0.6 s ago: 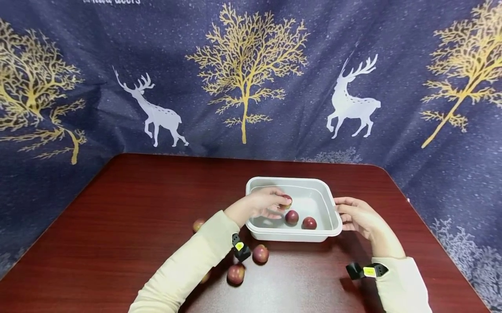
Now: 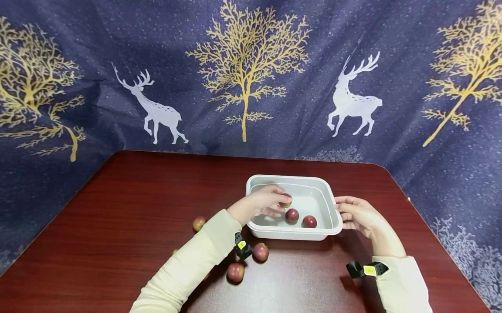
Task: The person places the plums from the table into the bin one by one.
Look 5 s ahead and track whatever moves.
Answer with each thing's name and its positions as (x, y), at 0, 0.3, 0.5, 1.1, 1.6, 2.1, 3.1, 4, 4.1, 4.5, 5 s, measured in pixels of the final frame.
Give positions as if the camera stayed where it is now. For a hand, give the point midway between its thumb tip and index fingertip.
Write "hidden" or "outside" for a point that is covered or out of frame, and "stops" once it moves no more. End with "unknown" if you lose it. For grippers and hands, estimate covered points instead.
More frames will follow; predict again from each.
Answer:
red plum: (285, 201) (291, 204) (310, 205) stops
left hand: (290, 200) (289, 200) (288, 200) (290, 196) (292, 191) (291, 196) (280, 238) (267, 258) (266, 260) (262, 259) (257, 266)

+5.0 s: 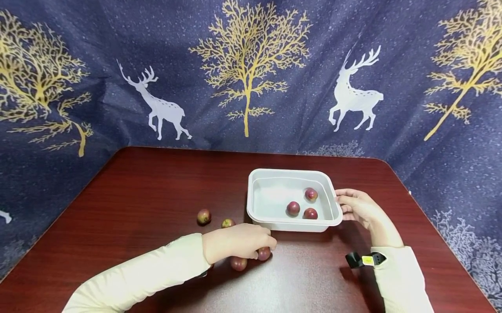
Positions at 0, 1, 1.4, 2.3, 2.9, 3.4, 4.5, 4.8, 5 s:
red plum: (264, 253) (265, 250) (264, 249) (270, 236) (271, 220) (270, 205) (279, 190) stops
left hand: (259, 256) (264, 254) (264, 253) (272, 238) (271, 222) (270, 205) (281, 188) (283, 189) (285, 190)

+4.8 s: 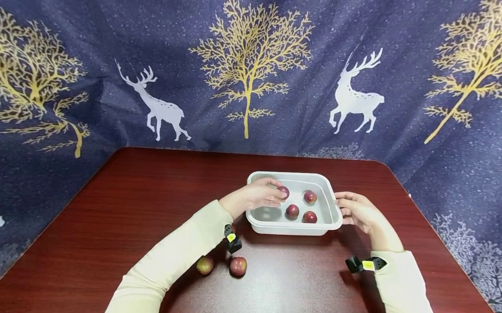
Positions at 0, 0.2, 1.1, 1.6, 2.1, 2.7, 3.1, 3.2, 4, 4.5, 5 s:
left hand: (284, 192) (286, 192) (287, 194) (287, 193) (287, 187) (286, 184) (287, 189) (285, 191) (260, 190) (238, 186) (220, 188)

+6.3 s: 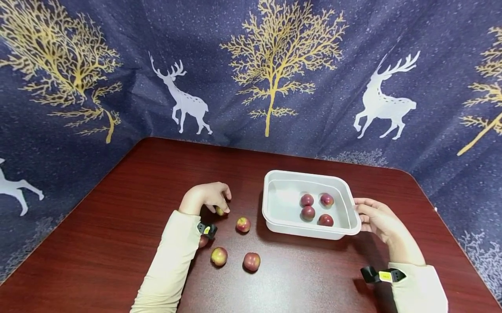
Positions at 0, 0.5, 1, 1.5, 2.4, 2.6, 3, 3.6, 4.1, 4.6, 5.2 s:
red and yellow plum: (220, 209) (227, 201) (232, 197) (238, 193) (248, 189) (251, 188) (256, 189) (264, 191) (273, 192) (287, 193) (296, 196)
left hand: (228, 208) (232, 197) (237, 189) (243, 186) (250, 183) (252, 183) (256, 184) (264, 187) (273, 189) (285, 189) (292, 192)

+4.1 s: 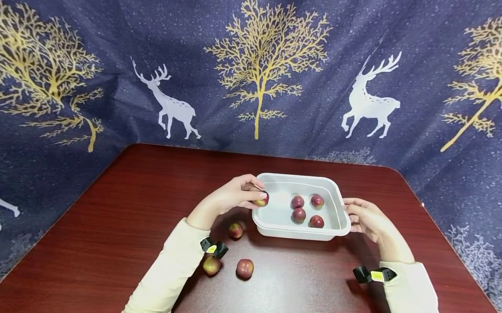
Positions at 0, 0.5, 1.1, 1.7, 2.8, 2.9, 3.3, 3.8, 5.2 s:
red and yellow plum: (261, 198) (274, 199) (281, 200) (288, 207) (268, 219) stops
left hand: (263, 193) (275, 193) (283, 194) (291, 202) (293, 199) (293, 198) (295, 197) (286, 196) (258, 201)

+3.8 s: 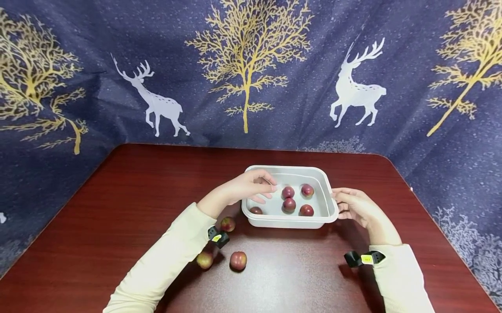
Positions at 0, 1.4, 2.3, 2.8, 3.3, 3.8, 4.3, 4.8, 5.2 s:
left hand: (275, 188) (247, 194) (232, 208) (230, 218) (227, 227) (228, 229) (226, 228) (226, 224) (226, 219)

